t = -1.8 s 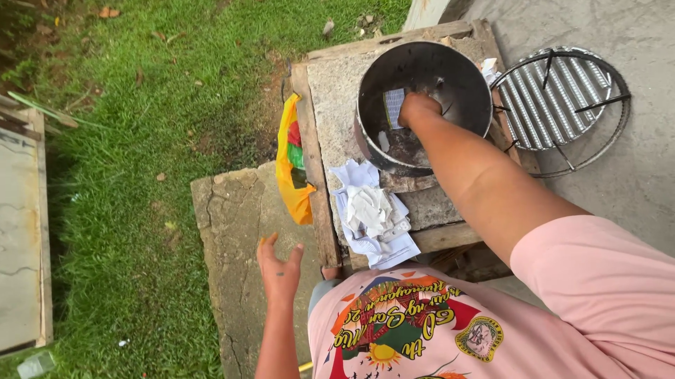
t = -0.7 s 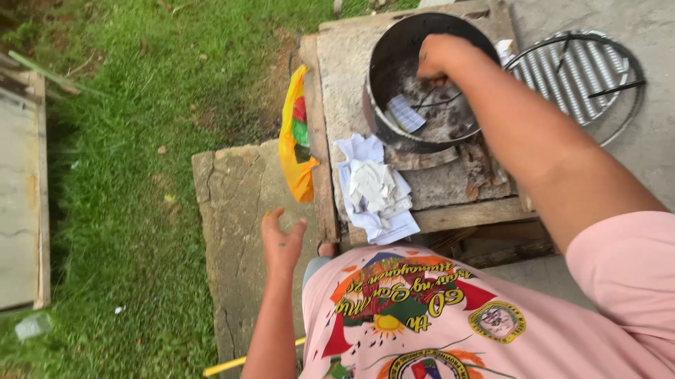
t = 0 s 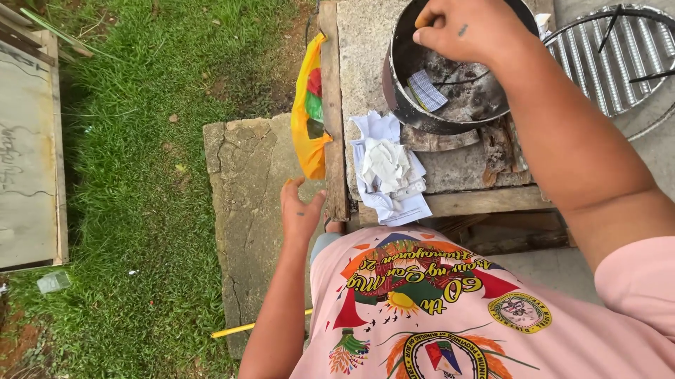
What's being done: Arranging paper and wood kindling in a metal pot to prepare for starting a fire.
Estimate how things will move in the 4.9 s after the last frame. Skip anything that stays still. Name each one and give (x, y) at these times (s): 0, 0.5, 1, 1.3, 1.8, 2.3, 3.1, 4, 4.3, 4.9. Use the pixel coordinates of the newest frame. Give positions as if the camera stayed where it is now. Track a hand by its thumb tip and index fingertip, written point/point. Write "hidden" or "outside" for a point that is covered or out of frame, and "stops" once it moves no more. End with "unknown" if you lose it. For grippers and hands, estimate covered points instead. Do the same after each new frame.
pile of white papers: (388, 168) (388, 168) (388, 168) (388, 168) (388, 168) (388, 168) (388, 168) (388, 168) (376, 167) (373, 166)
left hand: (323, 193)/(301, 179) (326, 192)/(306, 176) (337, 188)/(317, 169) (343, 187)/(324, 168) (339, 183)/(321, 162) (344, 177)/(323, 156) (338, 182)/(320, 163) (357, 177)/(336, 153) (361, 177)/(337, 149) (376, 206)/(380, 156)
right hand: (420, 38)/(425, 23) (536, 32)/(535, 29) (599, 76)/(595, 75) (593, 96)/(591, 92) (495, 154)/(508, 142) (491, 156)/(513, 145) (520, 150)/(528, 145) (468, 158)/(473, 152) (419, 180)/(420, 164) (396, 196)/(392, 173)

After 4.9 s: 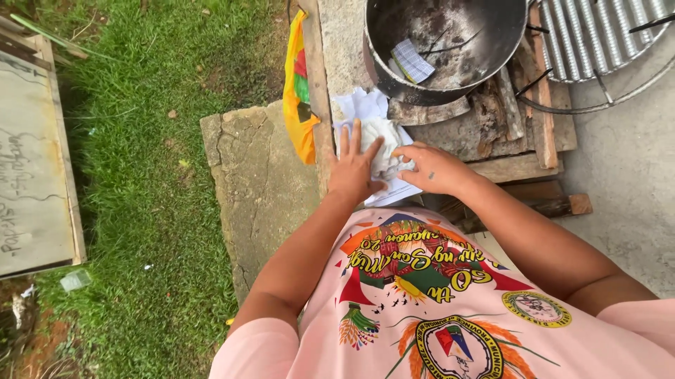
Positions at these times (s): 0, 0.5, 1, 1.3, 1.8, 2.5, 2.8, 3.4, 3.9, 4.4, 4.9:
pile of white papers: (376, 147) (366, 148) (362, 155) (363, 157) (363, 158) (361, 157) (361, 155) (362, 156) (365, 156) (365, 160) (359, 163)
black metal ring pot stand: (601, 42) (601, 42) (601, 42) (601, 42) (592, 35) outside outside outside outside stops
flat reddish wooden stick: (542, 97) (542, 97) (542, 97) (542, 97) (542, 97) (542, 97) (542, 97) (542, 97) (542, 97) (532, 61) (533, 37)
left hand: (382, 188)/(382, 136) (369, 188)/(375, 147) (365, 194)/(367, 153) (366, 194)/(367, 152) (365, 196)/(366, 155) (367, 194)/(366, 154) (367, 194)/(366, 154) (370, 192)/(366, 152) (370, 193)/(366, 153) (369, 194)/(367, 155) (363, 195)/(361, 158)
right hand: (401, 176)/(396, 153) (462, 129)/(476, 110) (591, 82)/(605, 74) (628, 78)/(644, 77) (624, 62)/(616, 70) outside outside outside outside (522, 72)/(537, 58) (534, 93)/(534, 93)

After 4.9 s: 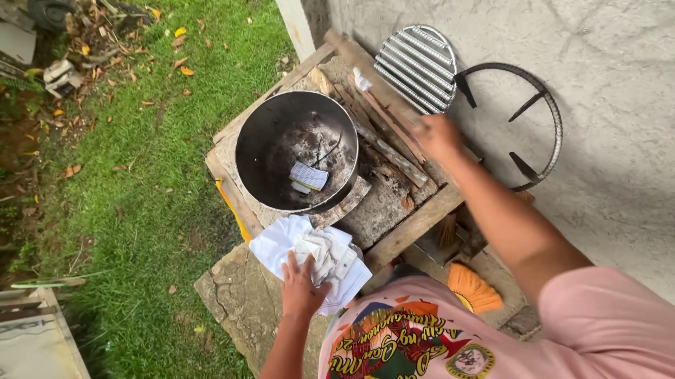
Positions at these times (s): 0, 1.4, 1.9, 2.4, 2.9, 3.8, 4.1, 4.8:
flat reddish wooden stick: (386, 93) (387, 123) (390, 157) stops
bunch of rough firewood sticks: (387, 149) (387, 149) (378, 135) (390, 122) (391, 112) (389, 118) stops
right hand: (414, 129)/(416, 128) (397, 143)/(402, 123) (380, 184)/(395, 146) (401, 183)/(412, 145) (430, 166)/(439, 128) (424, 158)/(434, 147) stops

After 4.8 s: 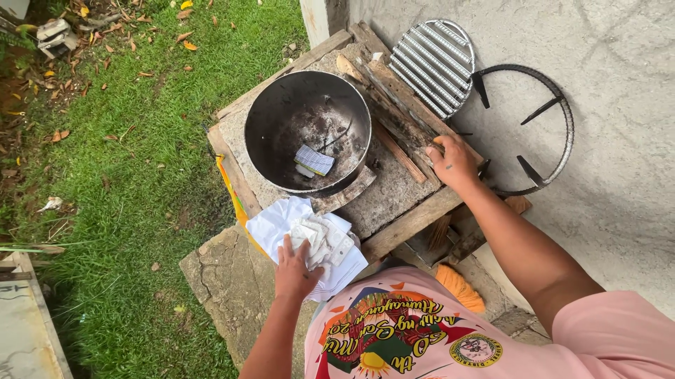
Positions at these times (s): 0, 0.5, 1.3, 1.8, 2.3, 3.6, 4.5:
flat reddish wooden stick: (395, 147) (395, 147) (391, 142) (388, 143) (388, 103) (404, 108) (404, 108)
bunch of rough firewood sticks: (401, 108) (412, 107) (421, 109) stops
right hand: (429, 148)/(439, 139) (451, 130)/(460, 112) (407, 171)/(408, 160) (398, 171)/(409, 159) (421, 152)/(423, 133) (410, 177)/(408, 163) (402, 193)/(402, 179)

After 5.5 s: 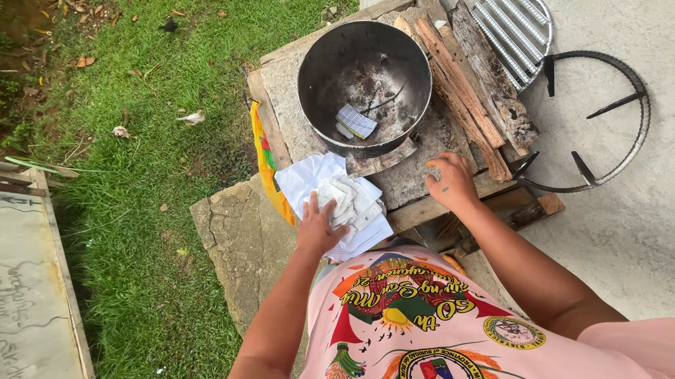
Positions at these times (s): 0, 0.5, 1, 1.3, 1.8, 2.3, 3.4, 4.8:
left hand: (347, 232)/(334, 201) (348, 232)/(336, 200) (349, 231)/(337, 198) (350, 231)/(338, 198) (350, 231)/(339, 199) (350, 230)/(338, 197) (354, 225)/(340, 195) (342, 209)/(322, 191)
right hand: (428, 178)/(431, 164) (425, 181)/(425, 169) (423, 179)/(423, 166) (423, 180)/(423, 168) (422, 180)/(423, 168) (424, 179)/(424, 167) (418, 180)/(419, 168) (366, 203)/(367, 201)

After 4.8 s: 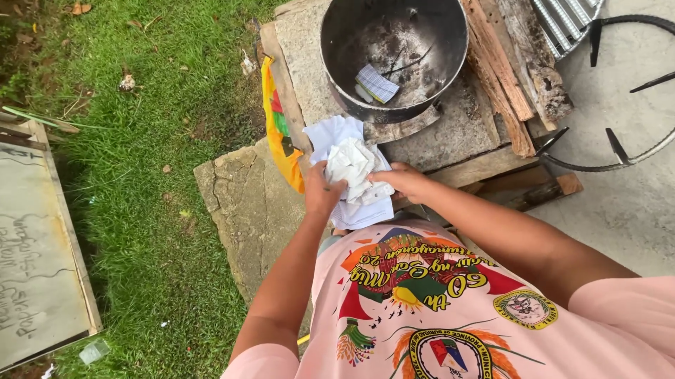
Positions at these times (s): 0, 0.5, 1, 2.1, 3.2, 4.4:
pile of white papers: (350, 172) (352, 171) (346, 176) (324, 169) (459, 124) (464, 109)
left hand: (345, 182)/(325, 162) (346, 187)/(328, 157) (348, 189)/(329, 167) (343, 169)/(325, 165) (393, 191)/(405, 172) (362, 187)/(369, 173)
right hand: (370, 177)/(371, 176) (361, 173)/(363, 158) (356, 182)/(360, 168) (351, 199)/(341, 153) (474, 156)/(476, 122) (470, 105)/(489, 76)

